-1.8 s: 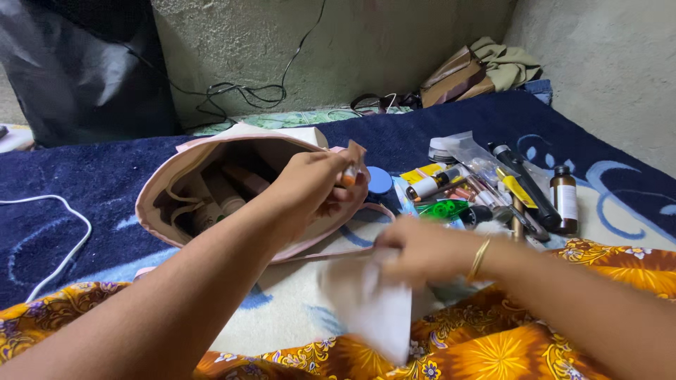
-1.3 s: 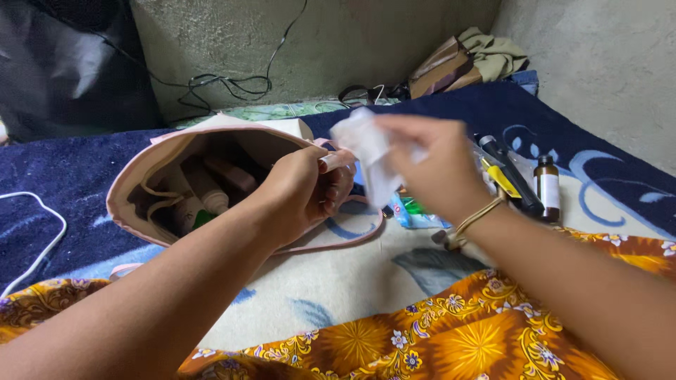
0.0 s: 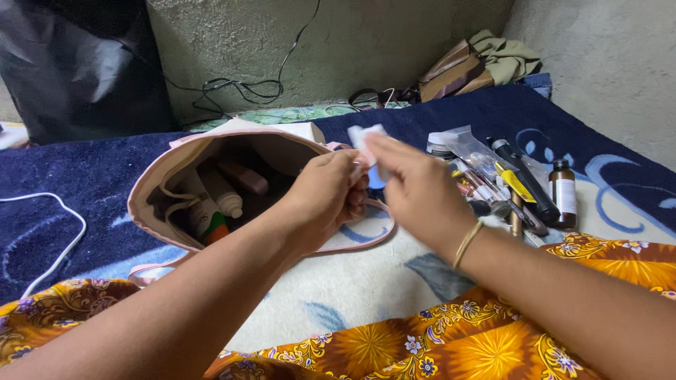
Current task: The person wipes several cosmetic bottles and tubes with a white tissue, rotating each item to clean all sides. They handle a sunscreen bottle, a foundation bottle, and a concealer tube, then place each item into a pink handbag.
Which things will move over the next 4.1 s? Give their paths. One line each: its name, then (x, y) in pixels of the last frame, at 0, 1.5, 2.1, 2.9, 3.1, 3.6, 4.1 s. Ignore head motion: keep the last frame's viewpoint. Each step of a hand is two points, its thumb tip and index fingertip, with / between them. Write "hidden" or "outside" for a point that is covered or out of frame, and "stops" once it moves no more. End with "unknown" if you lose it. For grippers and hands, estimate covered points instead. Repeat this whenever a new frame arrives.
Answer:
white tissue: (368, 140) (406, 147) (417, 161) (390, 138) (388, 140) (383, 145) (401, 175)
peach concealer tube: (359, 166) (390, 163) (403, 158) (376, 161) (374, 162) (369, 166) (381, 155)
left hand: (362, 153)/(365, 170) (364, 164)/(383, 176) (380, 160)/(383, 192) (381, 172)/(369, 186) (365, 148)/(368, 178) (368, 149)/(371, 171) (375, 155)/(373, 177)
right hand: (391, 166)/(370, 136) (419, 128)/(406, 129) (428, 130)/(419, 133) (399, 153)/(373, 128) (383, 178)/(364, 159) (395, 159)/(378, 132) (416, 146)/(401, 136)

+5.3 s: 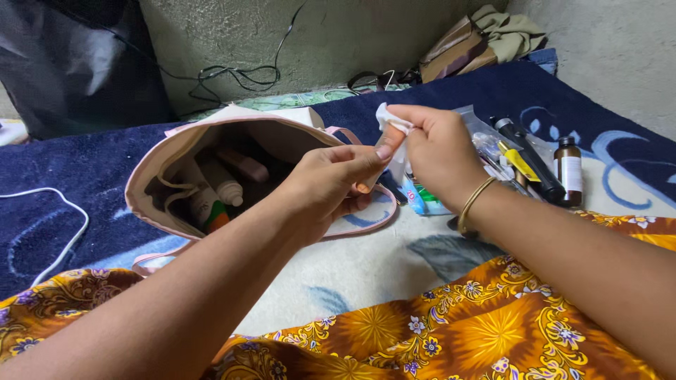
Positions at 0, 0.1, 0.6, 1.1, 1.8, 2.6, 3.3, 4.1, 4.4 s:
white tissue: (393, 127) (388, 125) (412, 155) (392, 156) (378, 194) (390, 190) (412, 137) (405, 157) (405, 175)
peach concealer tube: (381, 155) (380, 155) (386, 160) (363, 127) (354, 160) (347, 142) (396, 166) (386, 173) (365, 161)
left hand: (382, 151)/(386, 162) (384, 150)/(387, 162) (380, 173)/(376, 174) (370, 148)/(366, 156) (352, 145)/(349, 154) (337, 132)/(339, 133) (397, 179)/(396, 168) (387, 185)/(389, 184) (357, 171)/(359, 157)
right hand: (407, 130)/(385, 116) (408, 130)/(389, 114) (408, 132)/(403, 130) (391, 123)/(373, 126) (362, 149)/(349, 161) (365, 154)/(356, 176) (418, 110)/(404, 138) (400, 129)/(395, 139) (391, 143)/(389, 163)

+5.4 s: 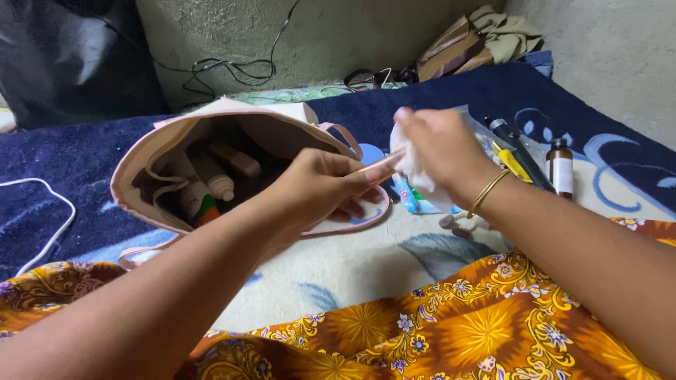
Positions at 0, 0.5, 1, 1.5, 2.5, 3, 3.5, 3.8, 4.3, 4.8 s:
white tissue: (412, 164) (408, 130) (395, 114) (385, 135) (390, 195) (405, 182) (407, 175) (395, 199) (396, 194) (402, 169)
peach concealer tube: (382, 167) (400, 155) (385, 142) (378, 151) (355, 161) (357, 151) (342, 138) (354, 154) (343, 148) (343, 140)
left hand: (384, 175)/(377, 195) (395, 167)/(399, 194) (385, 158)/(382, 201) (382, 164)/(382, 201) (354, 144)/(358, 162) (347, 136)/(352, 132) (305, 114)/(312, 118) (343, 145)/(352, 143) (317, 122)/(325, 123) (309, 111)/(316, 116)
right hand: (401, 116)/(401, 147) (440, 97)/(392, 117) (423, 99)/(379, 104) (395, 105)/(364, 120) (358, 152)/(363, 185) (371, 150)/(373, 186) (378, 148)/(375, 176) (365, 159)/(363, 200) (366, 155)/(362, 192) (378, 141)/(372, 178)

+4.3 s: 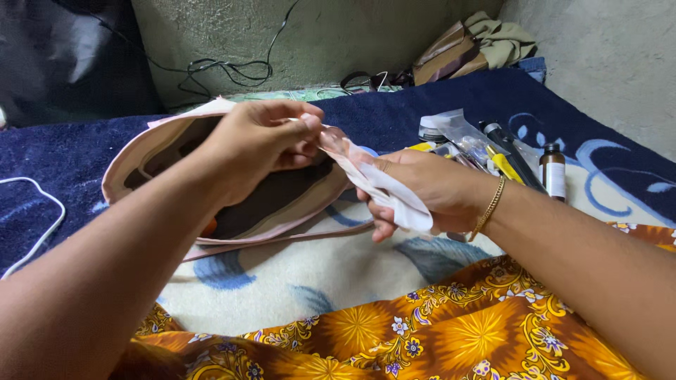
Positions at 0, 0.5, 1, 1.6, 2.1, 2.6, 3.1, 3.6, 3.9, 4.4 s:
white tissue: (393, 193) (399, 168) (422, 129) (394, 150) (379, 152) (377, 165) (385, 163) (418, 134) (410, 120) (395, 136)
peach concealer tube: (339, 147) (340, 139) (391, 143) (390, 139) (390, 136) (380, 140) (347, 146) (392, 149) (397, 149) (395, 130)
left hand: (313, 120)/(321, 122) (305, 109)/(312, 114) (370, 159)/(353, 158) (386, 186)/(365, 179) (386, 184)/(361, 174) (389, 196)/(359, 174) (333, 110)/(337, 122) (381, 153)/(367, 161) (390, 159)/(377, 170) (386, 166)/(377, 171)
right hand: (363, 154)/(358, 191) (375, 139)/(368, 177) (431, 107)/(414, 131) (404, 125)/(379, 131) (378, 134)/(358, 147) (372, 152)/(353, 156) (375, 142)/(358, 161) (419, 126)/(403, 130) (427, 110)/(406, 122) (393, 116)/(372, 133)

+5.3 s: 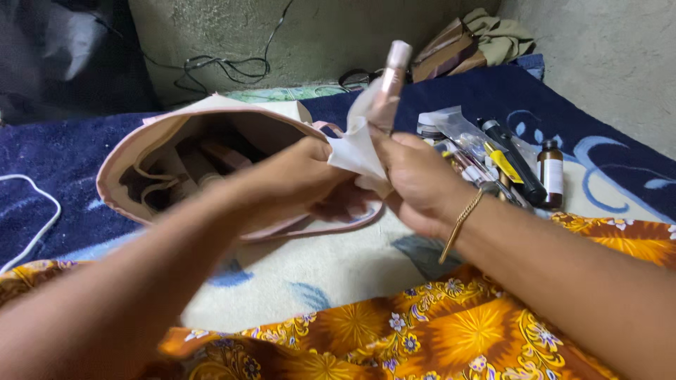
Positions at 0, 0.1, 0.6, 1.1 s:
white tissue: (360, 142) (359, 140) (389, 122) (389, 113)
peach concealer tube: (389, 90) (385, 85) (347, 118) (370, 149)
left hand: (363, 164)/(367, 191) (339, 154)/(343, 177) (312, 115)/(312, 130) (380, 168)/(361, 175)
right hand: (371, 127)/(347, 148) (371, 121)/(347, 147) (391, 106)/(377, 132) (399, 104)/(373, 115)

